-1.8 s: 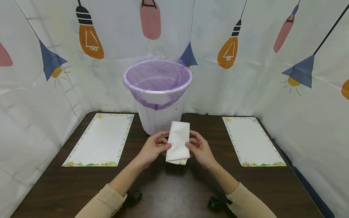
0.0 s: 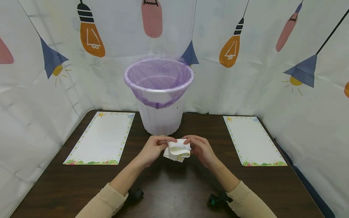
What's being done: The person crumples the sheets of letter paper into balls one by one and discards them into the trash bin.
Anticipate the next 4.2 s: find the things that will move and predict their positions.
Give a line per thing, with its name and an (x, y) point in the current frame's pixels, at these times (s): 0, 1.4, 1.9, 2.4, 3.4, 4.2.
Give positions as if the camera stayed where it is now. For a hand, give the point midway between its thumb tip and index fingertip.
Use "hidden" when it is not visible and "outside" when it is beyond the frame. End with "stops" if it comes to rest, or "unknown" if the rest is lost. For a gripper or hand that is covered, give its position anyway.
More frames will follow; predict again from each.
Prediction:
folded, crumpled letter paper: (178, 150) (179, 152) (177, 144) (176, 143) (175, 143) (180, 145)
right hand: (182, 143) (177, 141) (175, 143) (174, 146) (174, 142) (179, 143)

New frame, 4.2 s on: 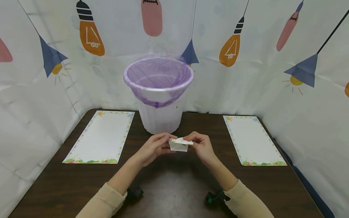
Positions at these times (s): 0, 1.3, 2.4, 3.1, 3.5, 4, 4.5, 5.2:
folded, crumpled letter paper: (179, 144) (179, 141) (173, 139) (175, 142) (175, 139) (175, 139) (175, 137) (173, 136)
left hand: (169, 140) (168, 145) (165, 139) (170, 140) (168, 138) (166, 136) (166, 134) (164, 131)
right hand: (179, 142) (176, 137) (171, 141) (175, 142) (177, 138) (177, 136) (177, 134) (174, 134)

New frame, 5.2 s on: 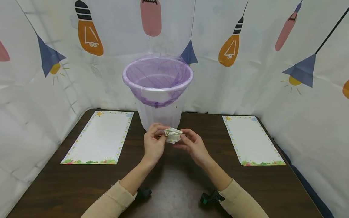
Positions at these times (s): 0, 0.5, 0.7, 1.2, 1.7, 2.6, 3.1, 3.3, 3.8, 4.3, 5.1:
left hand: (164, 132) (164, 133) (164, 134) (167, 134) (168, 134) (170, 133) (170, 134) (169, 133) (167, 136) (165, 133) (170, 129)

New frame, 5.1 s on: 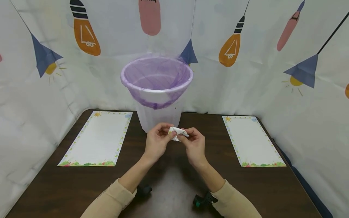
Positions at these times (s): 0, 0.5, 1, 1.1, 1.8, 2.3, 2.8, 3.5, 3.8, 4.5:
folded, crumpled letter paper: (178, 133) (178, 131) (186, 127) (188, 124) (197, 109) (198, 95) (192, 80) hidden hidden hidden
left hand: (170, 131) (170, 130) (167, 127) (163, 124) (123, 87) (119, 81) stops
right hand: (174, 136) (176, 131) (184, 124) (187, 122) (197, 107) (198, 93) (193, 77) (175, 69) (189, 75) (210, 118)

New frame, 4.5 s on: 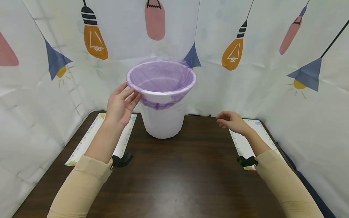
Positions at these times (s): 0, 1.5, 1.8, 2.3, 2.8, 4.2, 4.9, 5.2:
letter paper with decorated border: (254, 144) (242, 146) (231, 150) (220, 151) (220, 152) (204, 162) (197, 170) (194, 179)
left hand: (124, 84) (150, 131) (157, 137) (162, 143) (160, 149) (164, 149) (169, 153) (170, 154)
right hand: (213, 120) (236, 143) (228, 147) (225, 139) (237, 139) (227, 149) (223, 148) (219, 149)

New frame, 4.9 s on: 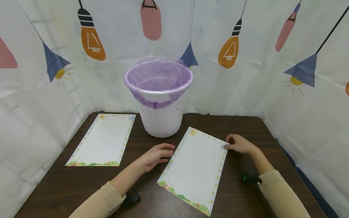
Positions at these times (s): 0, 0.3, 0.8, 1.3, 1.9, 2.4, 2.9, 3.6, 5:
letter paper with decorated border: (196, 167) (193, 177) (191, 175) (191, 170) (193, 161) (196, 150) (192, 153) (187, 158) (179, 159)
left hand: (168, 151) (169, 152) (169, 153) (169, 152) (165, 153) (158, 153) (155, 148) (158, 144) (168, 140)
right hand: (221, 146) (217, 146) (214, 161) (212, 160) (218, 150) (223, 142) (219, 143) (208, 149) (179, 147)

